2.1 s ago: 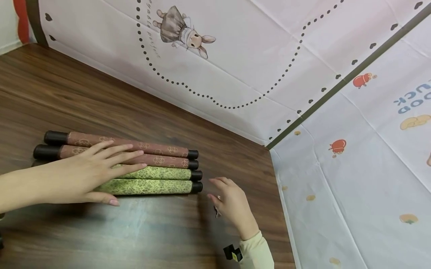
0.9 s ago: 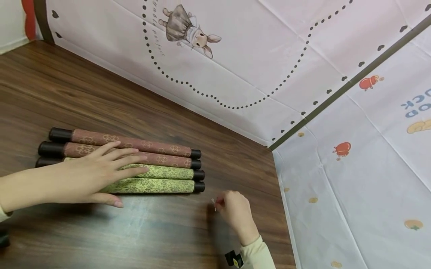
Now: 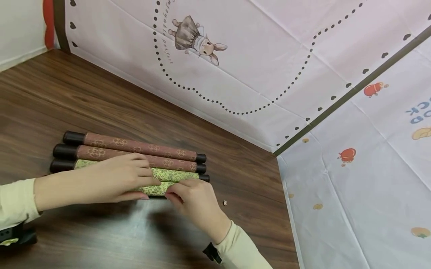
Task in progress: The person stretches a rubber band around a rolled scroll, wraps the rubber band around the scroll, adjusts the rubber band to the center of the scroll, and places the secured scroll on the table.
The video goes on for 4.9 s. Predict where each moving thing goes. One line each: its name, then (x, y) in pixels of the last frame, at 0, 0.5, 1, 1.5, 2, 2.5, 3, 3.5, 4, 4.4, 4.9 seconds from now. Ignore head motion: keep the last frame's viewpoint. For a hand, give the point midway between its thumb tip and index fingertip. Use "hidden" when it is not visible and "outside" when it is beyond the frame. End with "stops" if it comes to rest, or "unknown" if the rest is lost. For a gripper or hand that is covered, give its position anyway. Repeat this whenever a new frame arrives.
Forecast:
white rubber band: (183, 200) (152, 195) (147, 197) (144, 203) (149, 208) (155, 201) (158, 196) (144, 216) (133, 224) (146, 213) (148, 209)
left hand: (147, 192) (142, 194) (130, 196) (129, 195) (137, 202) (132, 221) (141, 229) (127, 193) (127, 196) (125, 205) (126, 217)
right hand: (159, 193) (148, 196) (149, 196) (141, 213) (138, 210) (153, 188) (145, 187) (130, 228) (120, 242) (139, 218) (139, 215)

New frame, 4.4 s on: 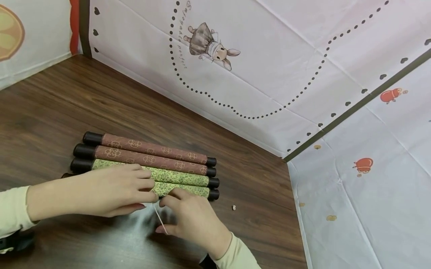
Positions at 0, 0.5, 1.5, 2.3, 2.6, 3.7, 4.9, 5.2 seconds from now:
white rubber band: (160, 213) (162, 209) (168, 210) (180, 212) (188, 209) (195, 208) (204, 204) (207, 203)
left hand: (140, 204) (141, 216) (150, 218) (148, 187) (143, 184) (138, 184) (137, 193) (134, 188)
right hand: (152, 218) (153, 215) (155, 213) (166, 212) (175, 210) (182, 206) (190, 203) (193, 203)

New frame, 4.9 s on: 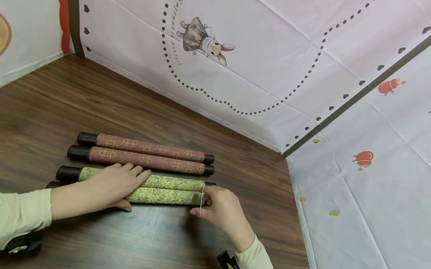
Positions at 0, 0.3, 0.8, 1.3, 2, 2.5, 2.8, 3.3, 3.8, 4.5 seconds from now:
green patterned rolled scroll: (145, 188) (143, 188) (139, 192) (138, 183) (141, 180) (141, 187) (136, 195) (133, 195) (132, 187) (134, 189)
white rubber band: (201, 202) (205, 200) (212, 197) (219, 193) (221, 187) (219, 199) (215, 204) (217, 204) (210, 202) (204, 205)
left hand: (133, 192) (131, 188) (129, 191) (130, 183) (133, 178) (130, 184) (125, 191) (127, 194) (122, 187) (124, 188)
right hand: (187, 201) (191, 201) (197, 194) (201, 188) (203, 178) (200, 187) (195, 191) (201, 192) (200, 184) (207, 193)

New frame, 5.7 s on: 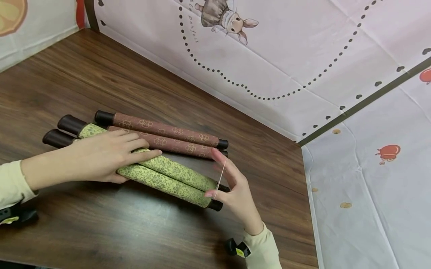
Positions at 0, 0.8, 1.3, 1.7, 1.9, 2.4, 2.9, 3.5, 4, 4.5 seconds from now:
green patterned rolled scroll: (146, 168) (144, 166) (144, 166) (143, 166) (143, 165) (143, 163) (140, 153) (142, 165) (139, 164) (138, 166)
white rubber band: (220, 181) (213, 184) (213, 184) (212, 187) (214, 188) (221, 187) (224, 182) (224, 193) (220, 192) (211, 195)
left hand: (138, 168) (137, 166) (137, 166) (137, 166) (138, 165) (138, 162) (138, 155) (132, 164) (130, 164) (129, 165)
right hand: (202, 173) (194, 177) (195, 177) (194, 180) (194, 181) (207, 178) (219, 172) (216, 173) (215, 177) (228, 175)

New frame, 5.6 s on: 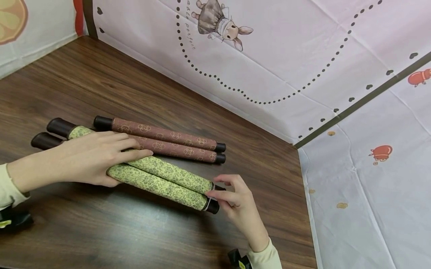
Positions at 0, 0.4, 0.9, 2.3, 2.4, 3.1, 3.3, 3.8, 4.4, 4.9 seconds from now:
green patterned rolled scroll: (138, 170) (139, 170) (140, 175) (144, 176) (144, 176) (143, 175) (142, 170) (142, 167) (144, 163) (139, 156)
white rubber band: (209, 198) (209, 198) (209, 206) (213, 202) (213, 202) (211, 202) (214, 194) (213, 187) (215, 182) (213, 175)
left hand: (129, 168) (129, 169) (128, 174) (134, 175) (134, 175) (133, 175) (134, 170) (137, 167) (137, 163) (135, 157)
right hand: (204, 194) (200, 193) (211, 188) (195, 175) (194, 176) (203, 178) (213, 174) (206, 189) (202, 194) (195, 199)

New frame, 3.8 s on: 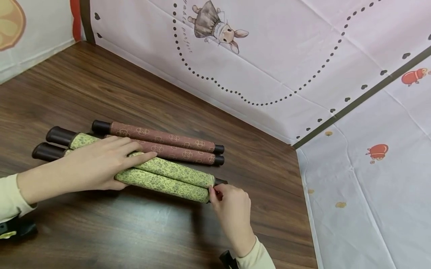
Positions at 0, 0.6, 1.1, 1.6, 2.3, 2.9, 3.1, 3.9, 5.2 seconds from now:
green patterned rolled scroll: (140, 170) (143, 166) (137, 159) (142, 171) (144, 176) (145, 176) (149, 178) (150, 179) (151, 183)
white rubber band: (211, 189) (214, 184) (212, 177) (212, 191) (204, 196) (216, 203) (212, 207) (208, 199) (192, 199)
left hand: (135, 170) (135, 166) (133, 160) (134, 170) (131, 173) (120, 169) (123, 171) (122, 170) (125, 176)
right hand: (204, 191) (200, 196) (193, 201) (198, 191) (187, 193) (195, 197) (187, 198) (187, 194) (171, 193)

